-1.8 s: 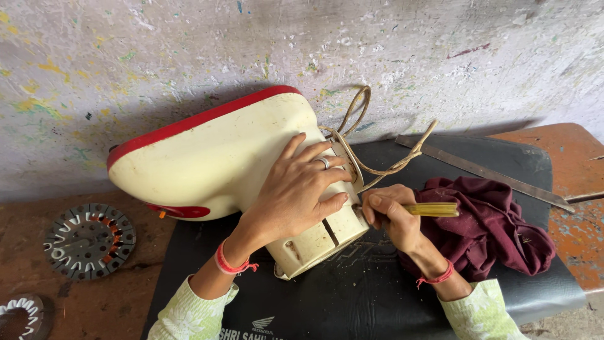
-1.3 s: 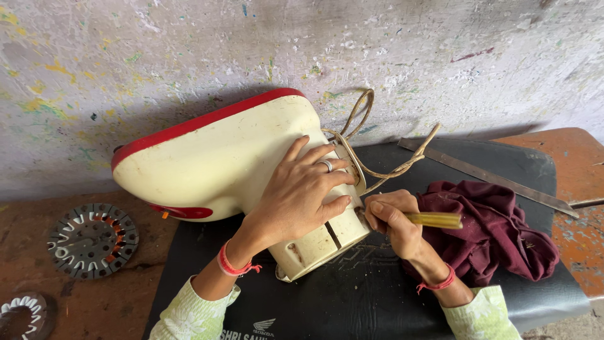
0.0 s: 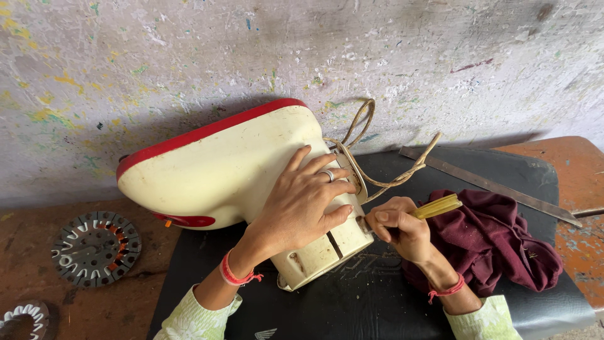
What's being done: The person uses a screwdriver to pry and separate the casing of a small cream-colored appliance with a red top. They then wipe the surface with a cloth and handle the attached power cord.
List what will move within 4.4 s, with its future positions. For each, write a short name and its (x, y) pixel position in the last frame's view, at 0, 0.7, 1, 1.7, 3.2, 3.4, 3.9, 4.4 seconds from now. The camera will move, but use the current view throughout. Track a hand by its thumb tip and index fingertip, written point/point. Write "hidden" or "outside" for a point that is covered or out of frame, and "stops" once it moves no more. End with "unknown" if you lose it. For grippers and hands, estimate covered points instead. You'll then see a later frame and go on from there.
yellow-handled screwdriver: (424, 211) (423, 214) (421, 211) (410, 257) (407, 256) (410, 259) (404, 259) (400, 260)
right hand: (379, 214)/(386, 240) (384, 205)/(384, 232) (379, 202)/(379, 196) (381, 222)/(387, 224) (382, 216)/(389, 220) (380, 223)/(390, 225) (377, 223)/(381, 232) (369, 227)/(380, 235)

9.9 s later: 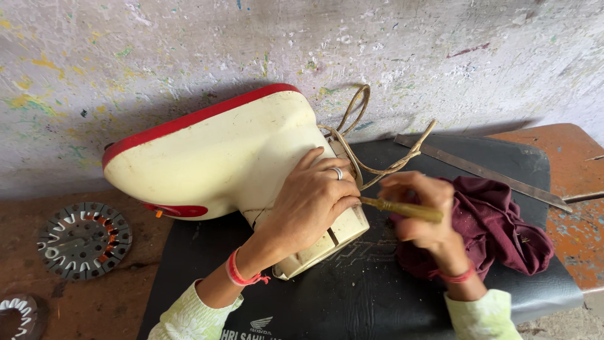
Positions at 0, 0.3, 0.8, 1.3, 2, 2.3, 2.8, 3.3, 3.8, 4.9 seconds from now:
yellow-handled screwdriver: (396, 208) (395, 191) (375, 162) (373, 167) (370, 167) stops
maroon cloth: (481, 225) (463, 229) (408, 201) (401, 205) (404, 210) (406, 207) (405, 204) (402, 212) (409, 209) (403, 213)
left hand: (358, 203)/(353, 197) (356, 193)/(352, 190) (346, 172)/(338, 176) stops
right hand: (394, 218)/(388, 183) (470, 188)/(483, 173) (363, 211)/(362, 197) (384, 233)/(363, 218) (369, 233)/(366, 219) (366, 217)/(362, 207) (367, 217)/(360, 208) (368, 246)/(368, 239) (361, 212)/(362, 205) (364, 232)/(368, 228)

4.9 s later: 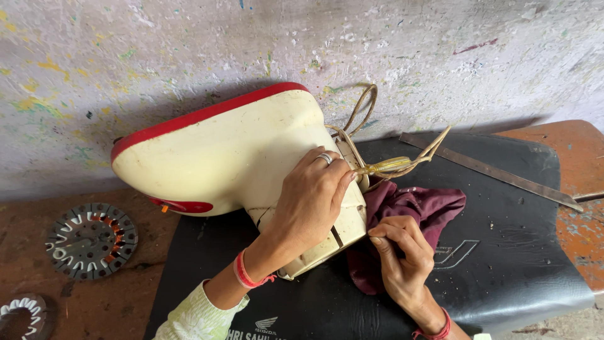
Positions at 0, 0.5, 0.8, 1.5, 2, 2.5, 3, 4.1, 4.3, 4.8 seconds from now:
yellow-handled screwdriver: (376, 167) (375, 171) (375, 169) (384, 182) (441, 191) (411, 240) (410, 236) (412, 223) (411, 224) (407, 218)
maroon cloth: (411, 212) (405, 217) (409, 229) (371, 265) stops
left hand: (351, 173)/(345, 177) (351, 173)/(343, 178) (349, 173)/(342, 179) (356, 179)/(349, 183) (349, 164)/(357, 147) (342, 169)/(351, 142) (339, 167)/(350, 144) (340, 167)/(349, 143) (340, 167)/(349, 141) (336, 161)/(344, 138)
right hand: (371, 230)/(375, 227) (360, 236)/(358, 229) (351, 219)/(348, 210) (393, 192)/(390, 182) (409, 186)/(398, 190) (375, 215)/(377, 215) (372, 218)/(369, 215) (372, 216)/(369, 216) stops

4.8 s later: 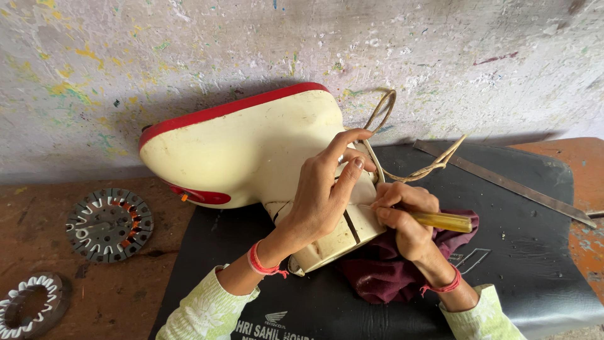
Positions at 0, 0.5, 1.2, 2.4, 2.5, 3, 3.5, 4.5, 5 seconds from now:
yellow-handled screwdriver: (425, 218) (424, 216) (418, 219) (396, 232) (398, 231) (403, 234) (434, 214) (403, 206) (354, 186)
right hand: (388, 211)/(386, 212) (390, 211)/(387, 211) (379, 214)/(382, 212) (357, 224)/(363, 217) (359, 223)/(363, 217) (360, 226)/(365, 218) (397, 218)/(393, 215) (373, 217)/(370, 205) (341, 208)/(351, 207)

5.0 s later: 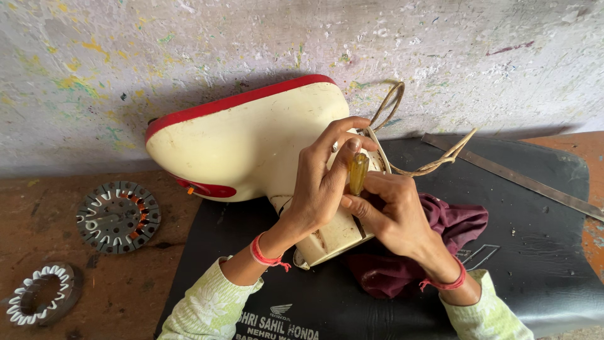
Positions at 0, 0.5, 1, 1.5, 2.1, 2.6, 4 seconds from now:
yellow-handled screwdriver: (357, 179) (380, 200) (462, 166) (478, 188) (478, 195) (601, 178) (424, 226)
maroon cloth: (408, 249) (408, 249) (408, 249) (408, 249) (416, 234) (479, 199) (391, 186)
cream and red appliance with cord: (275, 154) (274, 153) (272, 154) (273, 153) (274, 152) (273, 152) (266, 144)
left hand: (353, 141)/(366, 125) (354, 140)/(367, 121) (373, 165)/(375, 162) (380, 169)/(376, 168) (381, 168)/(378, 167) (380, 166)/(378, 167) (341, 309)/(363, 289)
right hand: (343, 202)/(353, 201) (361, 217)/(364, 210) (451, 174)/(442, 178) (454, 186)/(445, 180) (437, 212)/(441, 189) (550, 162)/(550, 159) (404, 219)/(402, 206)

